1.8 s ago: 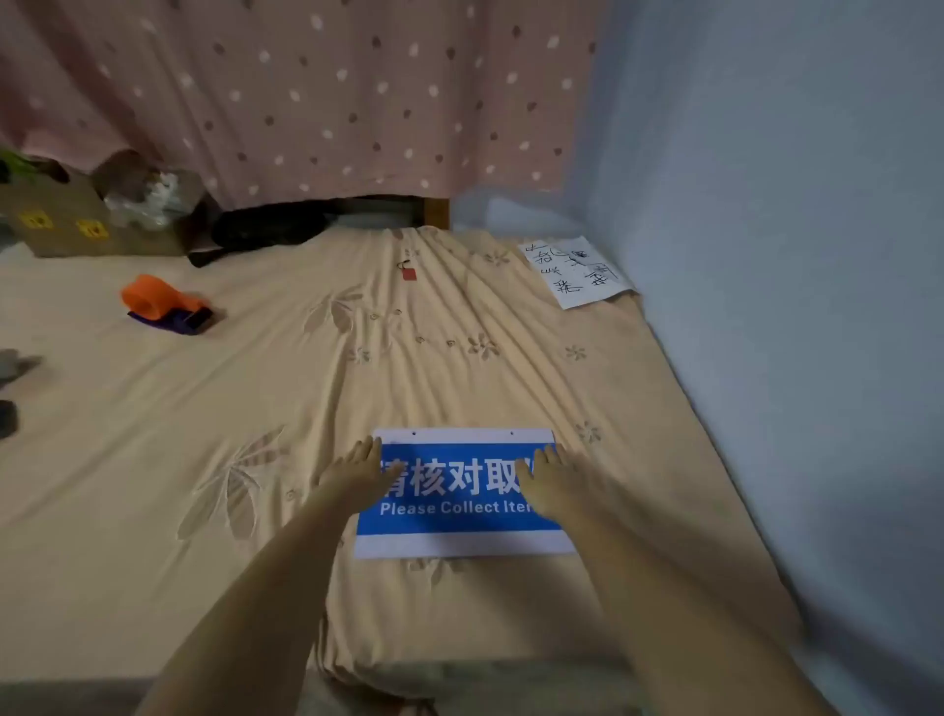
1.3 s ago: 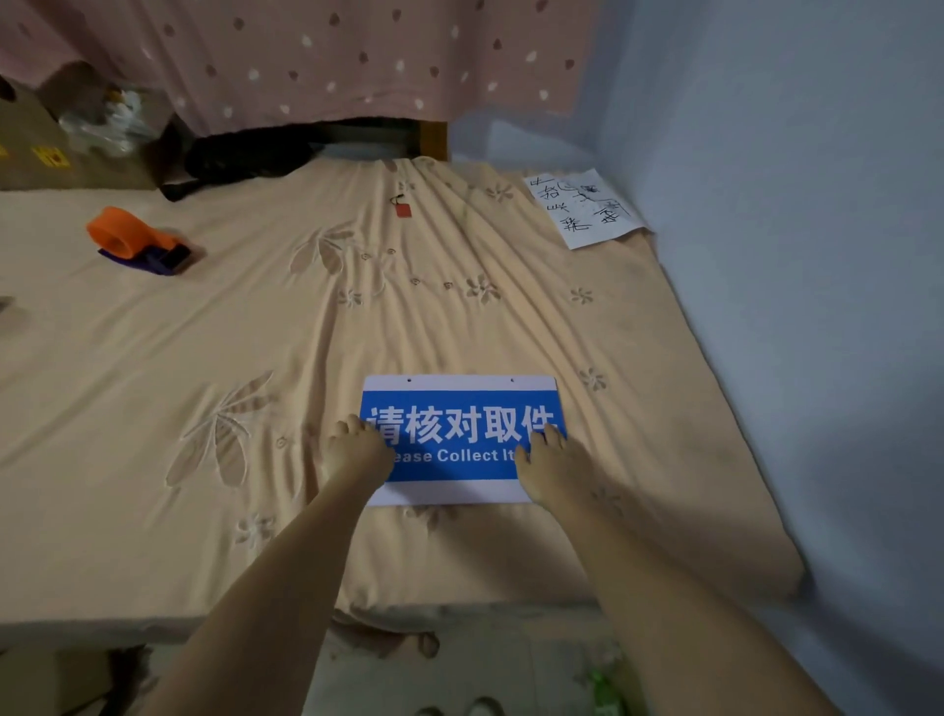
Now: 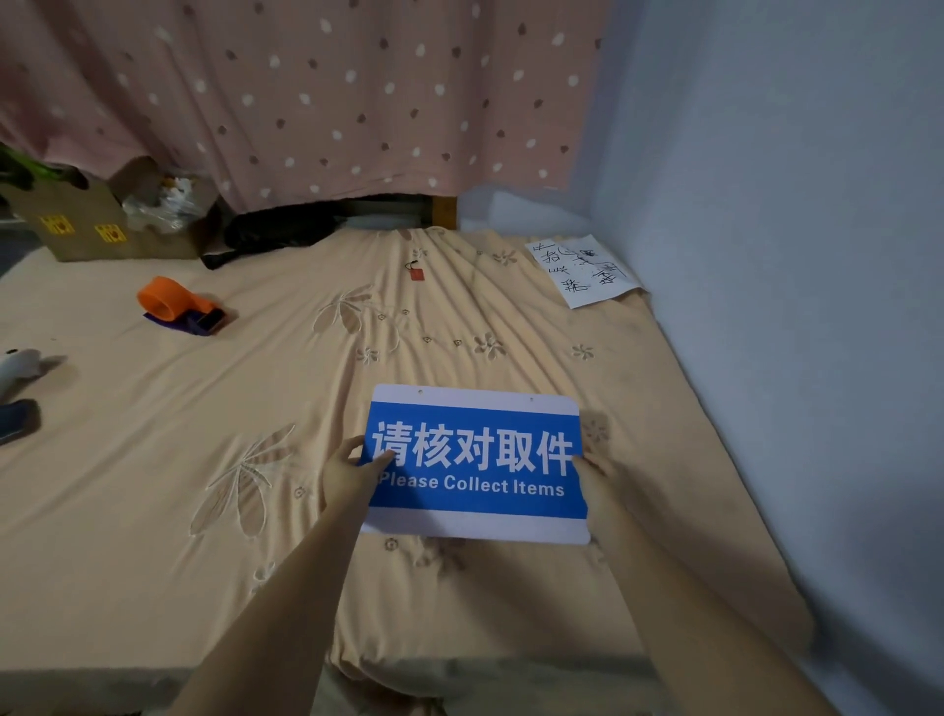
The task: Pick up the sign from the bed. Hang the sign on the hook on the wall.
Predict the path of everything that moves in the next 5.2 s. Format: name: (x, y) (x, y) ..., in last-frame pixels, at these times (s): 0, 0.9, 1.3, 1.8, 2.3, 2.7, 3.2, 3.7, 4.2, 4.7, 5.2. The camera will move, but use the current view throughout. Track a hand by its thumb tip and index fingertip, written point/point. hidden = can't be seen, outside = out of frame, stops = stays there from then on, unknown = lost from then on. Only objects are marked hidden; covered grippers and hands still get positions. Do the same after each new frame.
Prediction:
blue and white sign: (472, 462) (509, 350) (568, 333) (679, 347) outside outside hidden hidden hidden hidden hidden
left hand: (392, 452)/(371, 438) (409, 333)/(389, 311) (464, 304)/(436, 283) (565, 291)/(548, 267) (774, 320)/(755, 275) outside unknown
right hand: (572, 454)/(563, 457) (618, 365)/(614, 365) (691, 358)/(690, 348) (832, 412)/(824, 403) outside unknown

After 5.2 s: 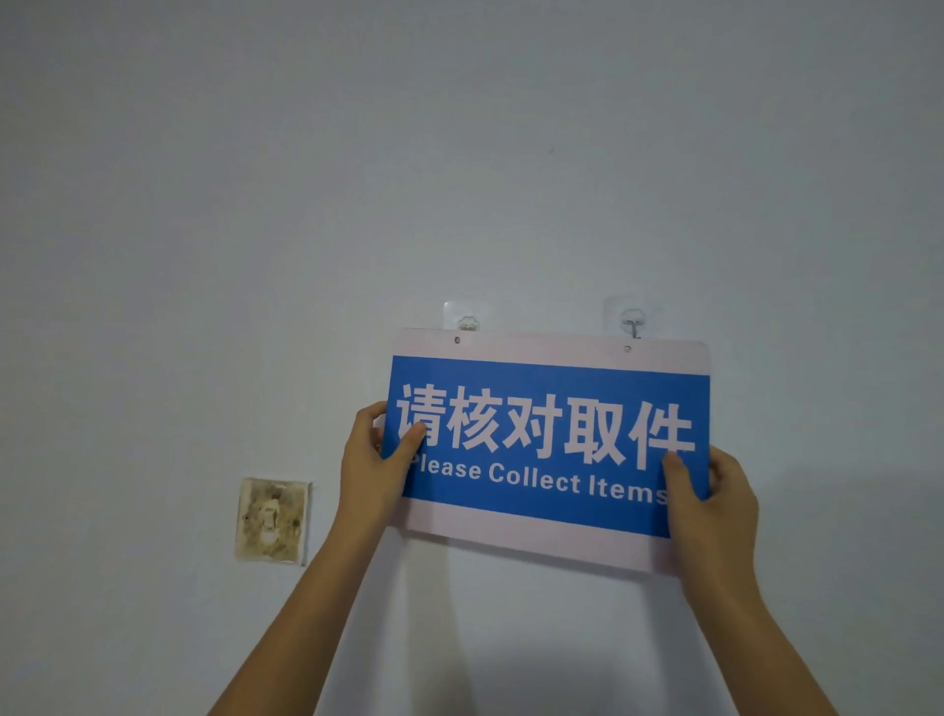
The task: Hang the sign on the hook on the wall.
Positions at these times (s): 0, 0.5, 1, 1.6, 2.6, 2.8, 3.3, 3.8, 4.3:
left hand: (416, 421)/(396, 402) (419, 417)/(400, 398) (414, 420)/(397, 399) (410, 419)/(392, 390) (410, 410)/(392, 373) (409, 406)/(392, 369) (414, 420)/(397, 382) (429, 431)/(404, 387) (453, 455)/(408, 390)
right hand: (673, 450)/(681, 437) (680, 459)/(692, 445) (673, 467)/(695, 460) (671, 465)/(704, 459) (682, 442)/(699, 430) (679, 433)/(691, 424) (686, 445)/(695, 431) (695, 442)/(694, 418) (697, 432)/(696, 407)

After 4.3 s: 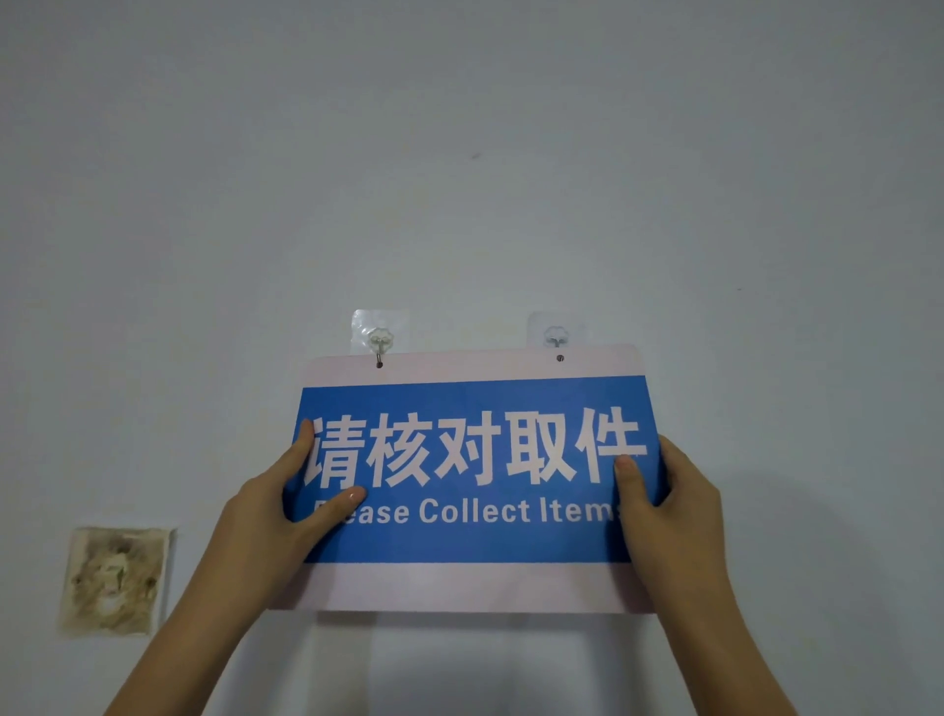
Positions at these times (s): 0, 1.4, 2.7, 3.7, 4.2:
left hand: (359, 488)/(307, 412) (360, 483)/(310, 410) (361, 480)/(306, 410) (365, 486)/(309, 414) (355, 499)/(305, 451)
right hand: (621, 456)/(619, 429) (615, 459)/(610, 438) (604, 464)/(635, 469) (602, 467)/(639, 480) (606, 488)/(634, 492)

